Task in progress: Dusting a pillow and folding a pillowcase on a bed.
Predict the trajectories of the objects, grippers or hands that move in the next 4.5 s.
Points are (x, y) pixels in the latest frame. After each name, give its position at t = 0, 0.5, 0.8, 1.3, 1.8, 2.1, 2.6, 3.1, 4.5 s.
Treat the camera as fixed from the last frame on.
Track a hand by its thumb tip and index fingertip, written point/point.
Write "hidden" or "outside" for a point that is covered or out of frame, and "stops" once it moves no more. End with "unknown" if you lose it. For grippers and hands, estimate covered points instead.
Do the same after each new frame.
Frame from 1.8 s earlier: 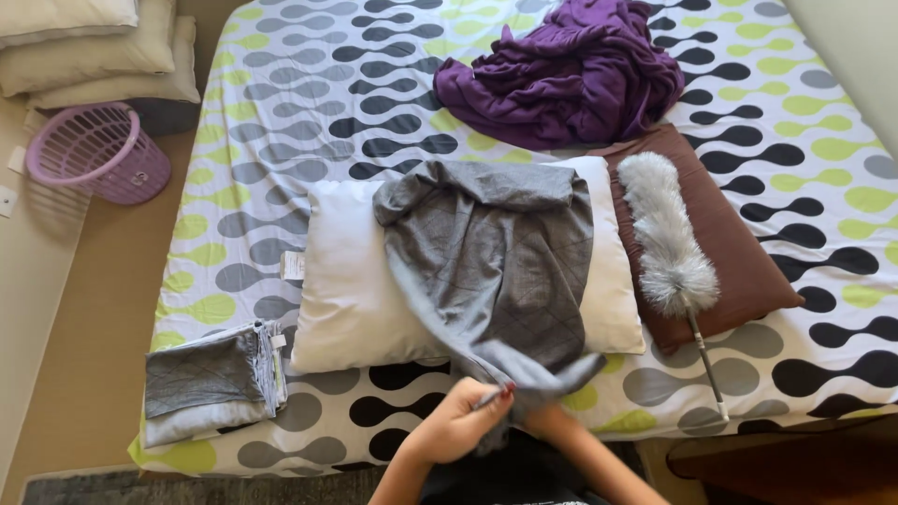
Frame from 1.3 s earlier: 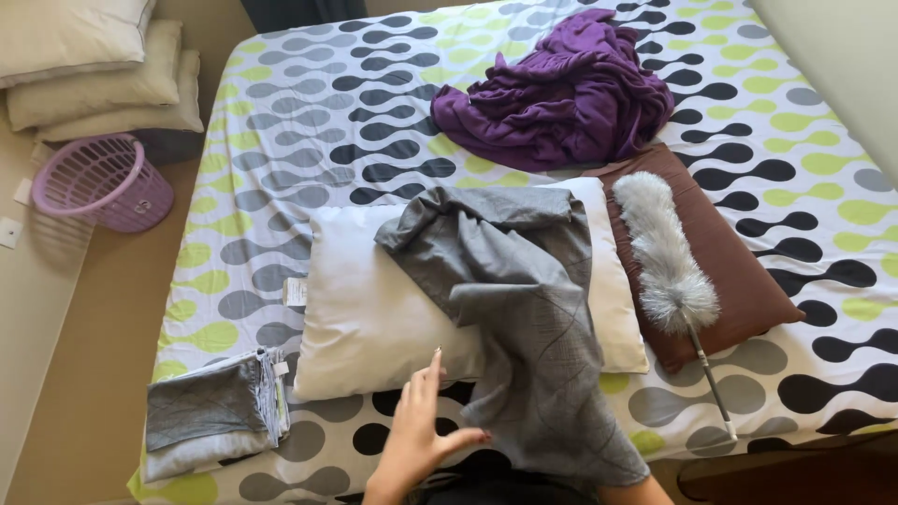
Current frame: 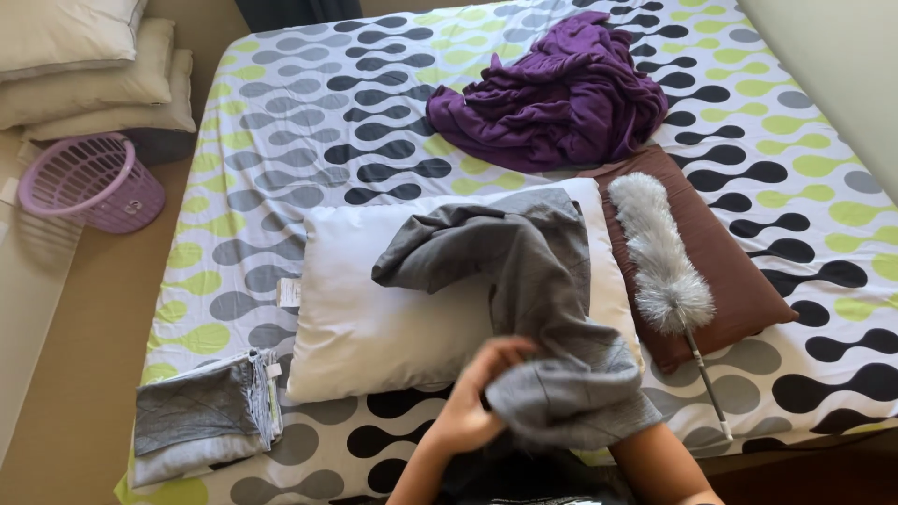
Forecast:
gray pillowcase: (533, 309) (522, 333) (505, 345) (450, 360) (513, 347) (617, 316) (551, 351) (533, 352) (528, 352)
left hand: (531, 401)/(525, 349) (571, 444)/(584, 418) (550, 396)/(569, 385) (305, 367)/(318, 359) (299, 391)/(295, 379) (408, 372)/(396, 349) (482, 341)/(495, 341) (465, 362)/(470, 333) (512, 335)/(503, 305)
right hand: (532, 386)/(526, 374) (510, 402)/(504, 392) (504, 395)/(498, 386) (548, 338)/(530, 333) (682, 288)/(672, 273) (701, 321)/(718, 255) (537, 322)/(517, 302) (521, 355)/(524, 312) (564, 301)/(529, 296)

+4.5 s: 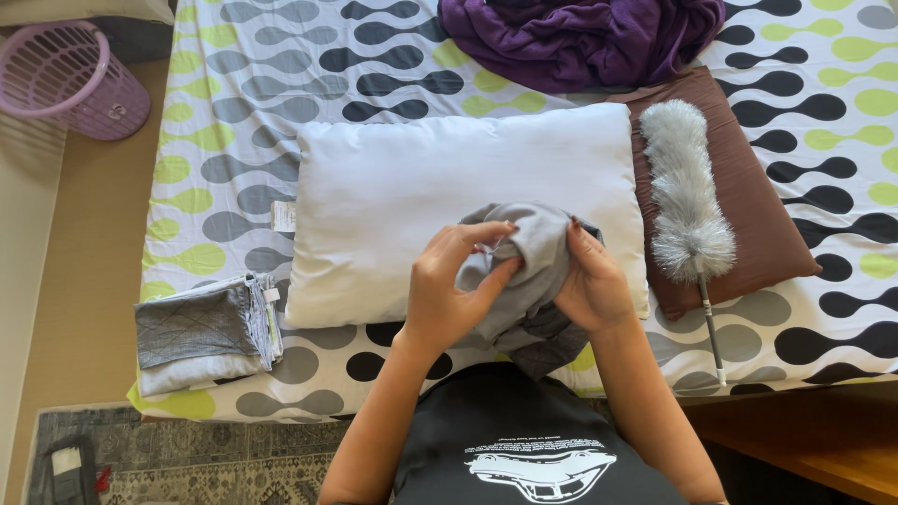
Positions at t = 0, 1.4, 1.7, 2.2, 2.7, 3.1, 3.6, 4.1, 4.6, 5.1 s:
gray pillowcase: (530, 281) (557, 287) (509, 280) (535, 282) (513, 282) (516, 287) (508, 295) (526, 287) (534, 288) (528, 278)
left hand: (513, 262)/(505, 228) (504, 242)/(512, 227) (455, 183)/(482, 196) (506, 248)/(529, 257) (468, 228)/(497, 227) (455, 234)/(486, 230) (425, 224)/(444, 233) (528, 291)/(522, 254) (540, 299)/(560, 270) (549, 296)/(555, 283)
right hand: (578, 225)/(538, 218) (643, 210)/(618, 159) (554, 237)/(569, 224) (497, 327)/(487, 316) (468, 339)/(465, 316) (468, 348)/(464, 330) (536, 315)/(537, 305) (590, 281)/(596, 271) (579, 299)/(589, 274) (575, 306)/(581, 286)

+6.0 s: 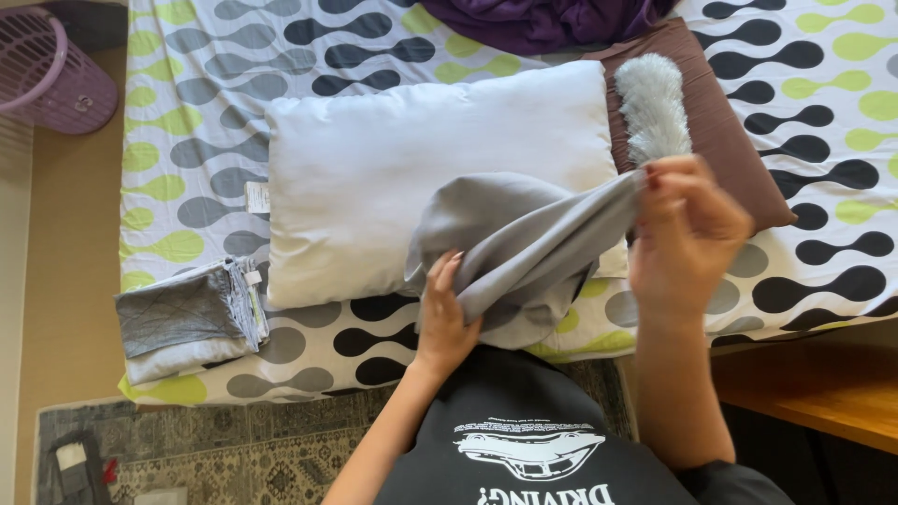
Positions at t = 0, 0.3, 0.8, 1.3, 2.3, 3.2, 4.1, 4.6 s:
gray pillowcase: (516, 252) (582, 221) (580, 223) (596, 244) (506, 273) (512, 307) (492, 217) (503, 54)
left hand: (479, 305)/(454, 258) (408, 291)/(413, 282) (466, 264)/(452, 253) (424, 281)/(422, 279) (292, 276)/(306, 271) (453, 356)/(455, 353) (379, 352)/(382, 325) (348, 178)/(360, 162)
right hand: (657, 192)/(650, 189) (886, 103)/(866, 107) (842, 99)/(821, 122) outside (710, 222)/(689, 181) (567, 347)/(557, 336) (600, 328)/(575, 287) (638, 131)/(643, 112)

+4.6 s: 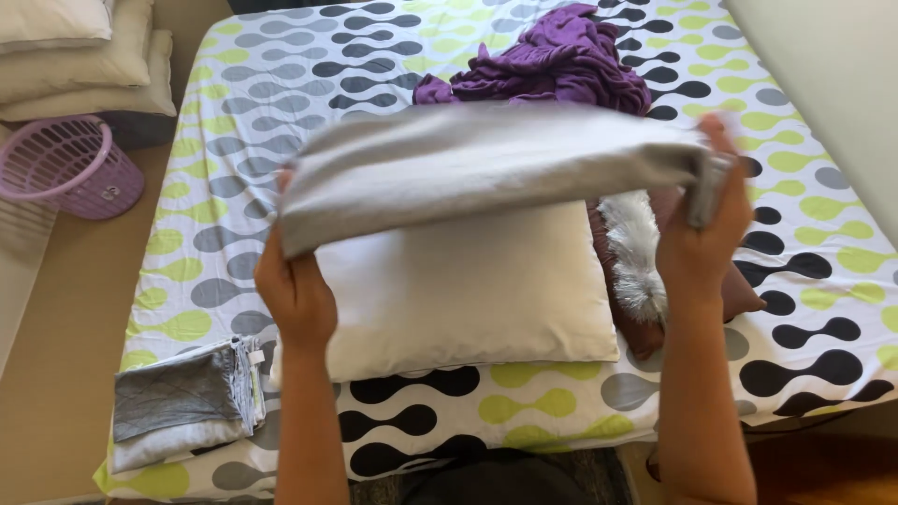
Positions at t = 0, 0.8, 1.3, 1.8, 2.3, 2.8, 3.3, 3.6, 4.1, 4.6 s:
gray pillowcase: (494, 171) (471, 238) (463, 289) (469, 185) (432, 208) (437, 311) (460, 225) (467, 342) (466, 321) (471, 315)
left hand: (358, 267)/(369, 253) (361, 311)/(365, 314) (370, 376)/(369, 379) (433, 367)/(433, 356) (270, 261)/(276, 249) (366, 402)/(368, 400) (367, 332)/(372, 294) (366, 489)/(368, 484) (398, 354)/(399, 323) (385, 314)/(387, 292)
right hand: (607, 233)/(609, 218) (577, 369)/(560, 338) (585, 351)/(568, 333) (558, 351)/(553, 322) (575, 275)/(547, 248) (564, 391)/(551, 383) (573, 307)/(557, 295) (571, 442)/(560, 436) (516, 343)/(501, 322) (569, 284)/(567, 272)

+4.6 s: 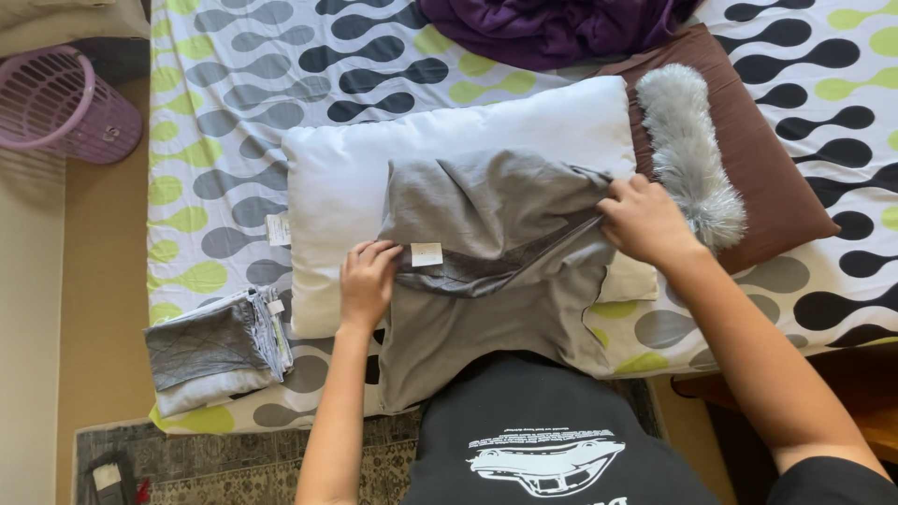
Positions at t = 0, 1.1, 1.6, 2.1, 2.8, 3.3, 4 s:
gray pillowcase: (491, 267) (490, 267) (510, 269) (514, 274) (526, 290) (519, 283) (507, 290)
left hand: (397, 267)/(396, 244) (321, 206)/(340, 213) (408, 293)/(384, 240) (552, 283)/(558, 243) (571, 321)/(580, 291) (548, 323)/(580, 284) (546, 279)/(551, 266)
right hand: (606, 227)/(604, 213) (597, 246)/(629, 215) (638, 233)/(625, 230) (650, 250)/(618, 235) (693, 268)/(642, 250) (677, 265)/(663, 252) (603, 305)/(615, 289)

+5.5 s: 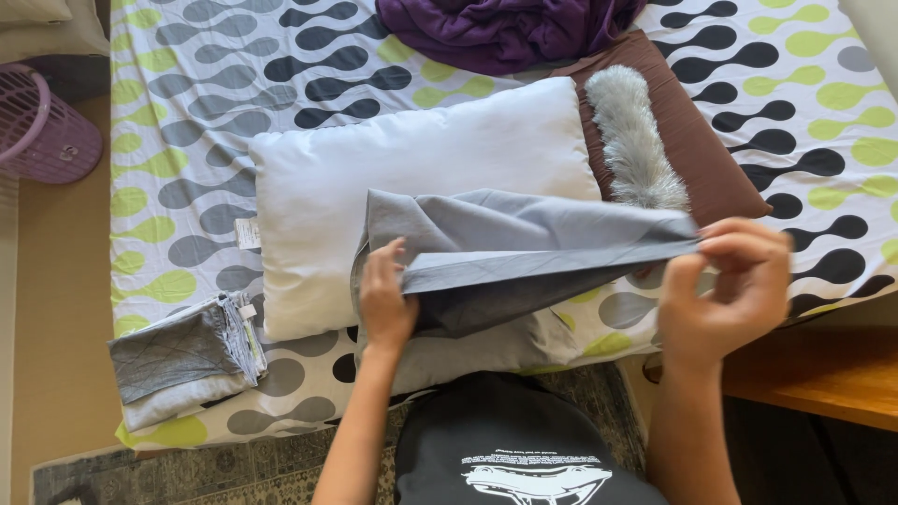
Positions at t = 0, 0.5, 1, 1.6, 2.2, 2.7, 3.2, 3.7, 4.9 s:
gray pillowcase: (491, 274) (500, 273) (459, 288) (452, 281) (413, 125) (469, 241) (417, 24) (447, 217) (431, 192)
left hand: (404, 285)/(401, 244) (370, 348)/(368, 320) (225, 307)/(258, 294) (295, 283)/(289, 266) outside (308, 275)/(309, 273) (176, 153)/(161, 139) (340, 335)/(339, 336) (244, 281)/(241, 269)
right hand: (696, 251)/(709, 249) (770, 200)/(770, 197) (708, 187)/(690, 187) (619, 183)/(629, 162) outside (585, 335)/(570, 323) (675, 60)/outside (580, 298)/(567, 293) (661, 244)/(651, 192)

